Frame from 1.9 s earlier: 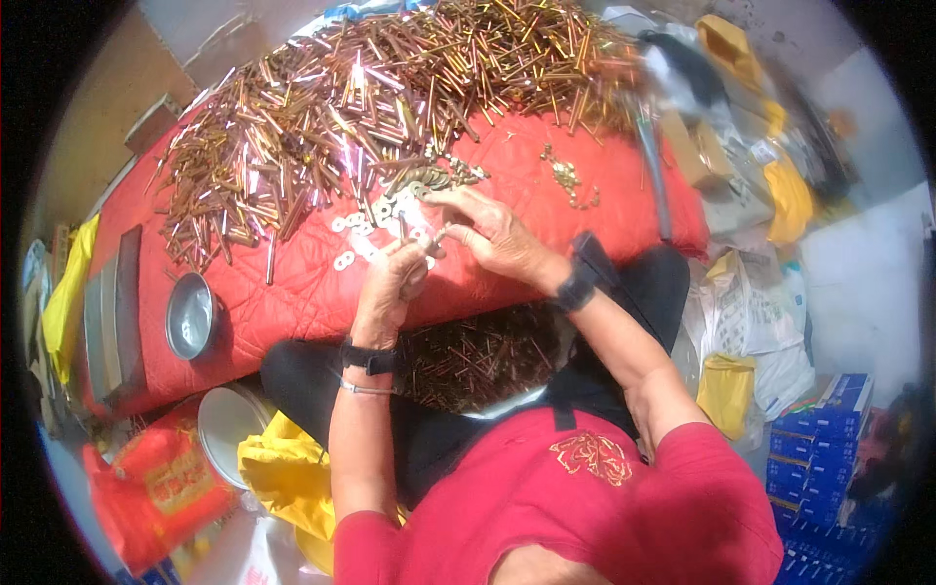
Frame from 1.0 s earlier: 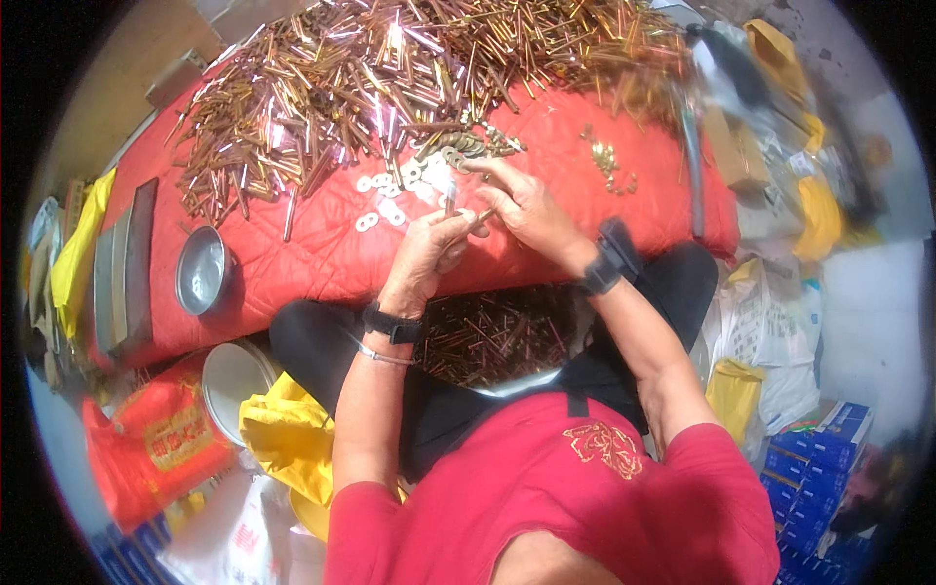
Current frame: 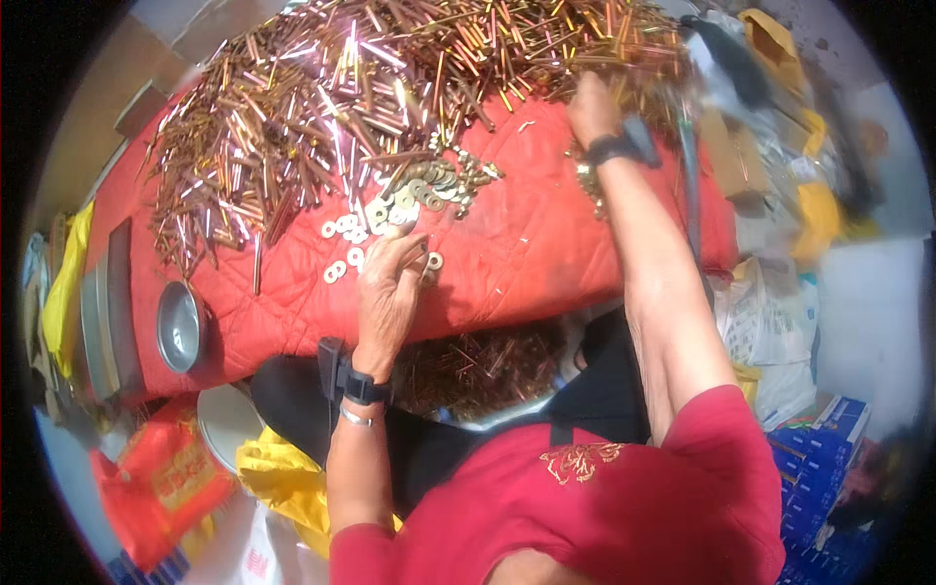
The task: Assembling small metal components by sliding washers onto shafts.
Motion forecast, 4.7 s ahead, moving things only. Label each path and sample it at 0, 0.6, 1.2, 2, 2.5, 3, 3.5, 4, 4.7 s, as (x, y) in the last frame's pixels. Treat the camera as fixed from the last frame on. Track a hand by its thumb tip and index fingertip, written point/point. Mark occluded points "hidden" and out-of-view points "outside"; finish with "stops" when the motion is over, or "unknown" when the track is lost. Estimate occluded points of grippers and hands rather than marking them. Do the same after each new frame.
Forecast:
copper sleeve tube: (414, 244) (440, 242) (366, 220) (396, 246) (406, 229) (438, 244) (437, 257) (361, 252) (436, 236)
brass bolt: hidden (511, 213) (465, 249) (466, 236) (467, 227) (452, 241) (459, 268) (367, 266) (444, 229)
flat metal washer: hidden hidden (443, 246) (451, 231) (457, 221) (456, 235) (409, 261) (373, 282) hidden
left hand: (418, 253)/(418, 237) (443, 255)/(435, 253) (376, 230)/(391, 222) (381, 230)/(387, 217) (379, 234)/(383, 219) (426, 257)/(439, 248) (442, 247)/(442, 253) (349, 237)/(372, 227) (428, 248)/(433, 235)
right hand: (578, 94)/(584, 83) (526, 197)/(526, 197) (475, 253)/(476, 245) (477, 232)/(481, 228) (478, 234)/(466, 217) (478, 244)/(461, 231) (453, 234)/(449, 224) (468, 208)/(459, 201) (462, 221)/(450, 213)

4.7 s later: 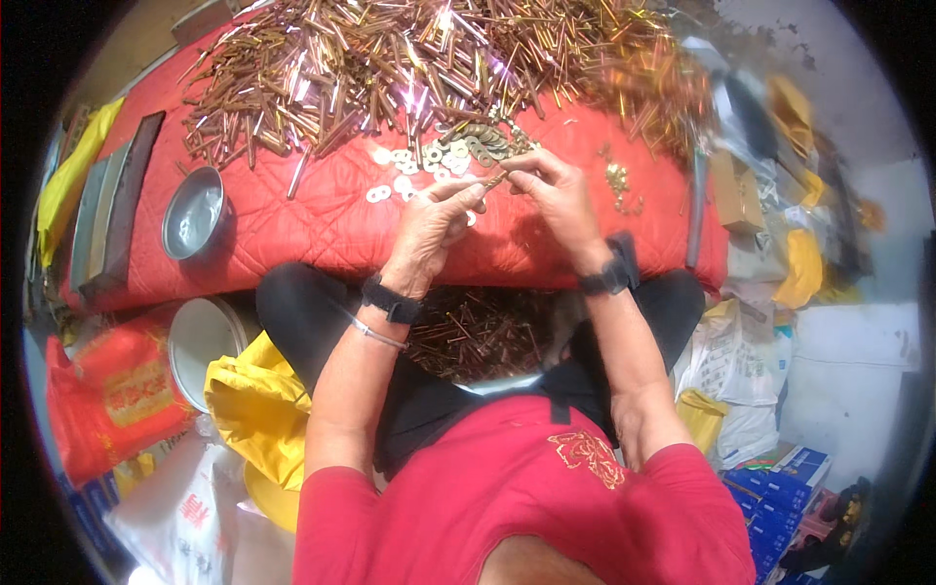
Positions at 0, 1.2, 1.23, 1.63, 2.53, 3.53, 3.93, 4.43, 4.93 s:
copper sleeve tube: (486, 183) (498, 196) (501, 197) (492, 193) (498, 203) hidden hidden hidden hidden
brass bolt: (494, 178) (504, 195) (507, 194) (498, 191) (504, 201) hidden hidden hidden hidden
copper sleeve tube: hidden hidden hidden hidden hidden hidden hidden (413, 145) (444, 150)
brass bolt: hidden hidden hidden hidden hidden hidden (552, 153) (555, 176) (496, 193)
left hand: (477, 191)/(481, 184) (486, 196)/(489, 195) (486, 197)/(489, 197) (487, 198)/(491, 197) (485, 199)/(489, 204) (332, 146)/(318, 129) (332, 142)/(327, 139) (413, 147)/(417, 139) (428, 158)/(432, 156)
right hand: (512, 176)/(504, 166) (516, 171)/(513, 142) (516, 171)/(515, 140) (514, 170)/(511, 141) (513, 185)/(503, 162) (556, 98)/(560, 94) (558, 164)/(567, 162) (572, 171)/(578, 170) (513, 199)/(509, 190)

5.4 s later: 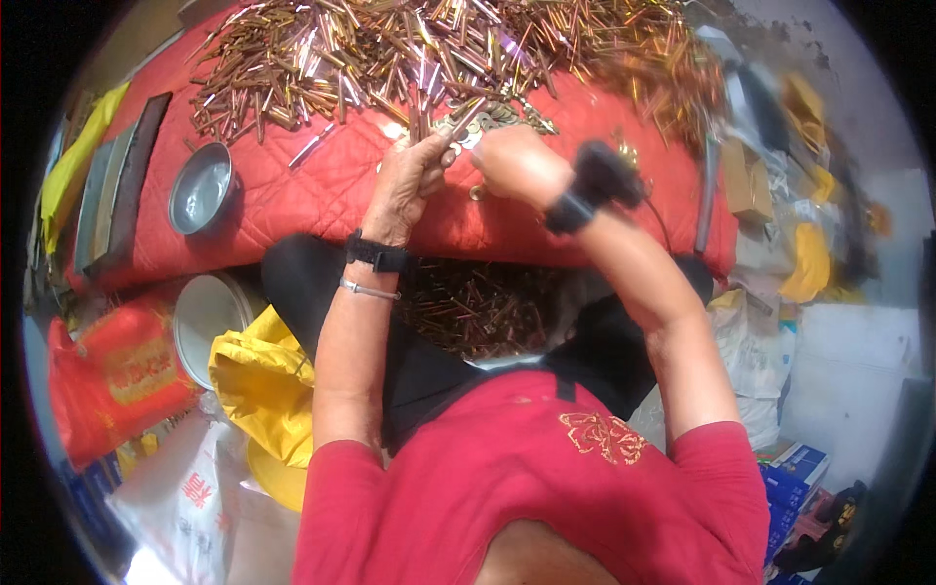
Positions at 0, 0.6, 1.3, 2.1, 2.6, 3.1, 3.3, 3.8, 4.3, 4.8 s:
bunch of copper sleeve tubes: (418, 126) (420, 132) (426, 136) (425, 132) (426, 146) (452, 152) (456, 152) stops
copper sleeve tube: (465, 118) (486, 142) (486, 169) (431, 158) (466, 149) (505, 155) (508, 160) (506, 166) (507, 162) (507, 171)
brass bolt: (519, 155) (536, 138) (524, 180) (432, 175) (471, 161) (516, 148) (517, 156) (514, 163) (516, 157) (514, 168)
left hand: (445, 134)/(449, 137) (454, 146)/(455, 149) (463, 152)/(465, 154) (412, 140)/(434, 141) (457, 147)/(470, 156) (487, 160)/(492, 174) (492, 163)/(494, 176) (494, 167)/(495, 181) stops
right hand: (487, 174)/(488, 168) (549, 149)/(542, 136) (537, 183)/(526, 174) (489, 131)/(487, 118) (527, 145)/(524, 138) (525, 145)/(519, 135) (526, 148)/(524, 149) (520, 137)/(513, 120) (524, 143)/(520, 116) (520, 152)/(519, 121)

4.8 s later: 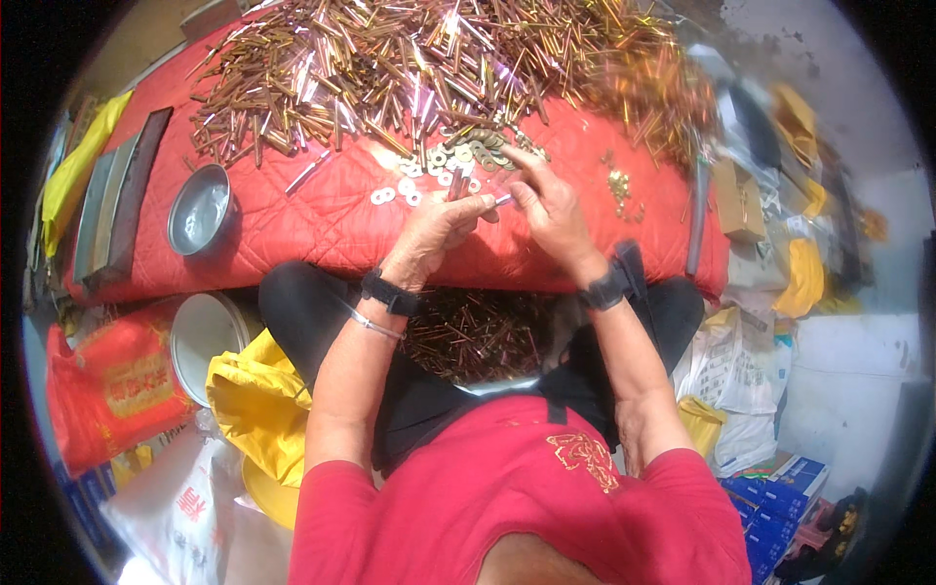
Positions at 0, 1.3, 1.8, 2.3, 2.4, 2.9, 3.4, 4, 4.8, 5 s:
hand rake with grey-green handle: (701, 199) (701, 199) (701, 199) (701, 199) (701, 199) (701, 199) (701, 199) (701, 199) (701, 199) (697, 166)
bunch of copper sleeve tubes: (456, 184) (490, 236) (439, 185) (432, 175) (434, 171) (421, 173) (418, 168) (408, 177) (490, 191) (488, 193)
copper sleeve tube: (500, 200) (522, 252) hidden hidden hidden hidden hidden hidden hidden hidden
brass bolt: (507, 197) (530, 246) hidden hidden hidden hidden hidden hidden hidden hidden
left hand: (490, 198)/(491, 213) (507, 237)/(498, 237) (458, 182)/(460, 175) (451, 175)/(459, 181) (451, 174)/(461, 180) (436, 181)/(448, 188) (428, 173)/(443, 179) (429, 177)/(431, 173) (484, 184)/(494, 171) (478, 190)/(496, 169)
right hand: (513, 182)/(512, 150) (534, 205)/(517, 206) (571, 101)/(571, 101) (569, 110)/(577, 108) (570, 84)/(581, 80) (533, 53)/(548, 42) (539, 53)/(548, 50) (558, 91)/(565, 83) (678, 182)/(703, 157) (688, 187)/(702, 160)

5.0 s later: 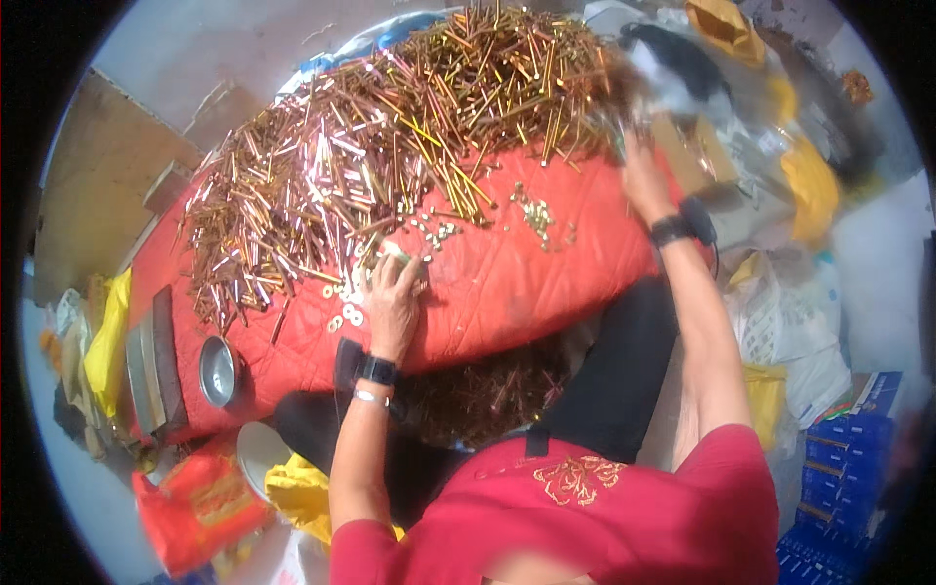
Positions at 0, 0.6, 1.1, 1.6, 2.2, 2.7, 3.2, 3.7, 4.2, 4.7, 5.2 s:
hand rake with grey-green handle: (622, 143) (492, 6) (480, 50) (466, 104) (517, 151) (564, 159) (529, 155) (506, 182) (551, 158) (598, 185) (598, 185)
bunch of copper sleeve tubes: (420, 284) (467, 274) (470, 266) (464, 273) (447, 294) (433, 291) (469, 219) (486, 165) (327, 146) (343, 324) (404, 334)
left hand: (411, 284)/(417, 259) (468, 271)/(458, 243) (457, 260)/(454, 236) (450, 272)/(448, 263) (441, 288)/(435, 278) (423, 292)/(423, 270) (476, 212)/(470, 202) (494, 173)/(477, 173) (347, 137)/(353, 142) (370, 305)/(365, 297) (432, 331)/(443, 326)
right hand: (627, 168)/(627, 133) (514, 15)/(515, 5) (525, 49)/(527, 44) (492, 110)/(493, 103) (531, 162)/(528, 142) (567, 169)/(565, 137) (534, 166)/(531, 138) (520, 190)/(518, 168) (568, 170)/(562, 151) (510, 210)/(519, 184) (470, 286)/(461, 276)

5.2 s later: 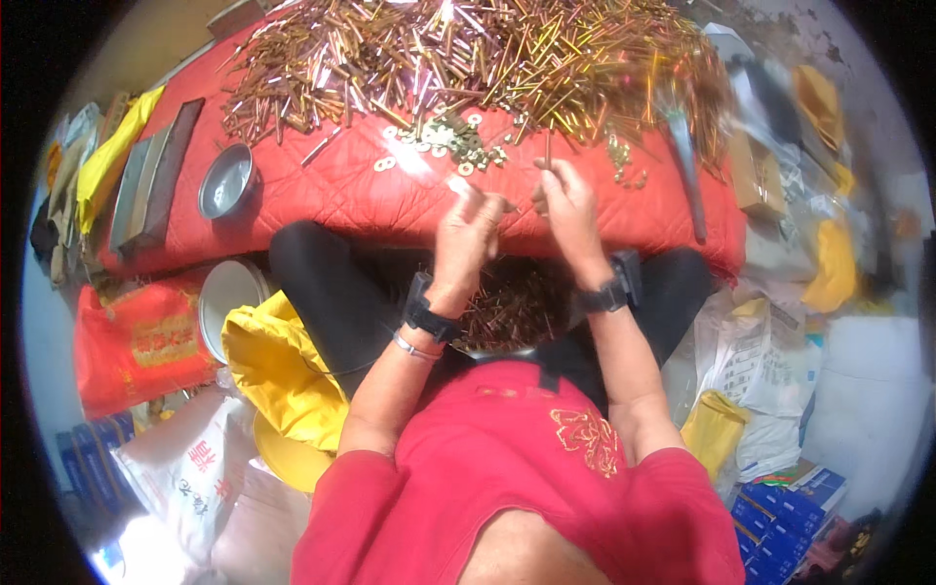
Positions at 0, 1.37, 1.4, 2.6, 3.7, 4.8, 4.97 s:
bunch of copper sleeve tubes: (465, 190) (426, 186) (431, 187) (439, 197) hidden (439, 206) (457, 212)
copper sleeve tube: (499, 205) (459, 186) (463, 187) (460, 195) (476, 199) (468, 201) (488, 210)
brass bolt: (548, 148) (489, 176) (488, 179) (500, 209) (481, 198) (474, 191) (498, 202)
left hand: (498, 197)/(505, 200) (446, 187)/(461, 192) (450, 189)/(465, 195) (455, 189)/(473, 191) (475, 203)/(476, 198) (462, 203)/(471, 204) (483, 214)/(489, 214)
right hand: (546, 175)/(538, 165) (503, 186)/(494, 175) (503, 186)/(493, 175) (507, 184)/(502, 179) (474, 202)/(464, 177) (500, 182)/(498, 177) (508, 203)/(504, 196)

